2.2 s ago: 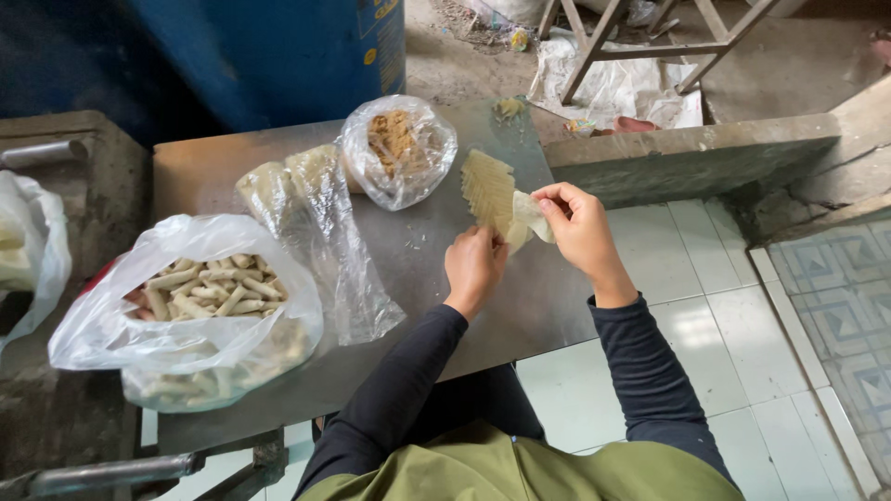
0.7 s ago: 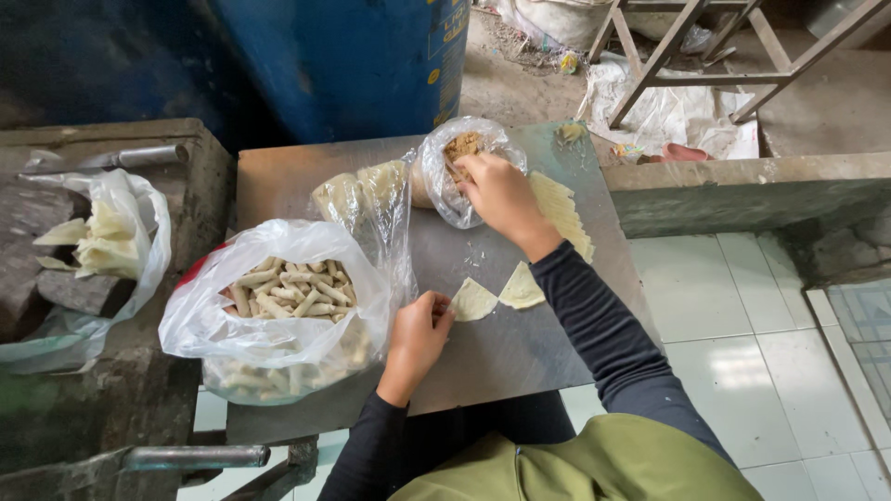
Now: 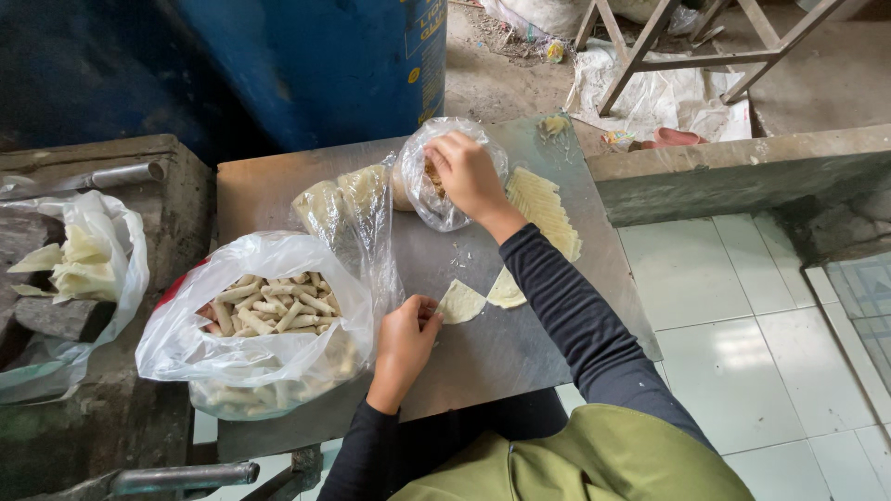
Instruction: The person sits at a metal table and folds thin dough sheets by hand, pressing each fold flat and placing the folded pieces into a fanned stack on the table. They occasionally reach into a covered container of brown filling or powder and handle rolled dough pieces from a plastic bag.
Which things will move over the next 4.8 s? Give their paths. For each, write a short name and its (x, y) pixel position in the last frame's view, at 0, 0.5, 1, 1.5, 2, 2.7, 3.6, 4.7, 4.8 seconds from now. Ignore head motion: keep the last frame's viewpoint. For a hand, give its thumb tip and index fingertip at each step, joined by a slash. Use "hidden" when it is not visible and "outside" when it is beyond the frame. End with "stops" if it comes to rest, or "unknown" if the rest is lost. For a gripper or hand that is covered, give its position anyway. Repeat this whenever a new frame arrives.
small metal spoon: (433, 157) (452, 155) (495, 248) (474, 302) (483, 306) (452, 173) stops
left hand: (439, 315)/(432, 305) (440, 315)/(433, 304) (438, 313)/(435, 307) (439, 311)/(434, 297) (440, 309)/(435, 298) (454, 311)/(448, 299) (460, 306)/(454, 306) stops
right hand: (429, 151)/(428, 147) (476, 143)/(466, 146) (543, 232)/(530, 237) (513, 298)/(502, 296) (530, 314)/(517, 307) (498, 224)/(499, 207) (486, 300)/(490, 295) (470, 308)/(462, 300) (471, 302)/(463, 300)

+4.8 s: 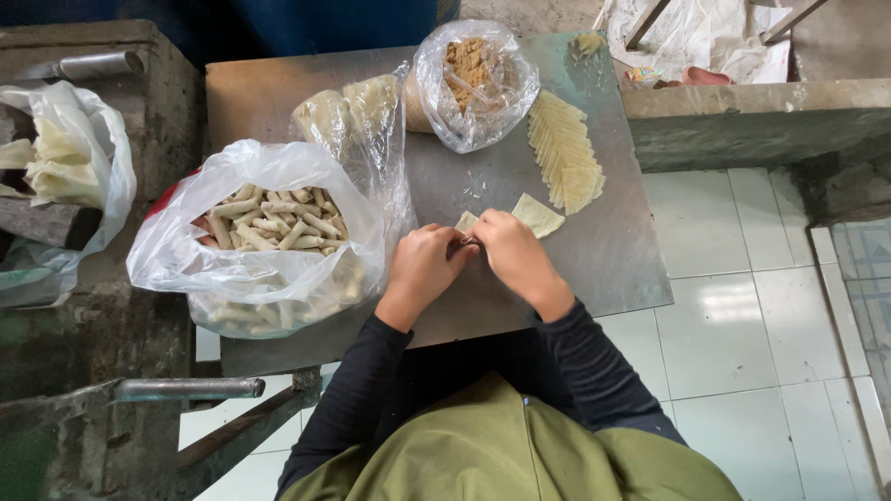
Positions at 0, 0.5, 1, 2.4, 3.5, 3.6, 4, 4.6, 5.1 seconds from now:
small metal spoon: (472, 92) (472, 92) (472, 92) (472, 92) (456, 74) (456, 68) (462, 67) (506, 177) (489, 236)
triangular dough sheet: (466, 228) (465, 225) (462, 220) (461, 205) hidden hidden hidden hidden hidden
triangular dough sheet: (536, 216) (536, 216) (536, 216) (536, 216) (480, 220) (480, 221) (482, 220) (475, 225) (476, 224)
left hand: (466, 243)/(458, 242) (459, 237)/(456, 234) (462, 225)/(449, 219) (459, 186)/(448, 190) (463, 233)/(443, 223) (462, 236)/(438, 229) (458, 228)/(447, 220) (450, 234)/(439, 221) (449, 233)/(441, 218)
right hand: (478, 238)/(470, 236) (471, 234)/(476, 227) (467, 226)/(476, 218) (484, 185)/(485, 181) (459, 81)/(466, 73) (458, 70)/(463, 59) (471, 56)/(466, 50) (558, 170)/(544, 170) (535, 249)/(514, 242)

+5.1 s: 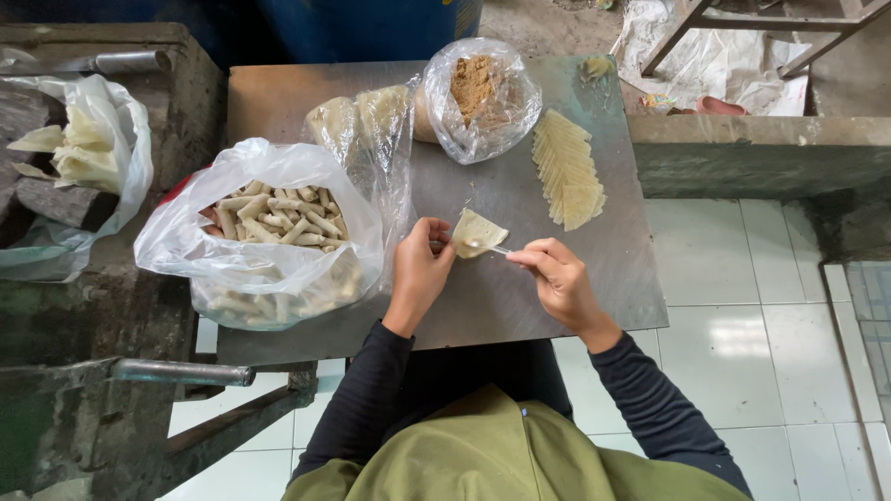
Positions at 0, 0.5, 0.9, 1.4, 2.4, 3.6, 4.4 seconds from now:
small metal spoon: (490, 248) (490, 96) (501, 98) (513, 211) (533, 170) (479, 107) (479, 107)
left hand: (452, 243)/(445, 227) (454, 243)/(447, 230) (453, 245)/(446, 230) (453, 245)/(444, 230) (450, 238)/(448, 235) (470, 241)/(464, 234) (471, 240)/(462, 236)
right hand: (534, 263)/(514, 255) (523, 95)/(516, 93) (538, 86)/(524, 90) (564, 201)/(551, 203) (589, 182)/(575, 176) (489, 247)/(487, 236) (482, 238)/(479, 231)

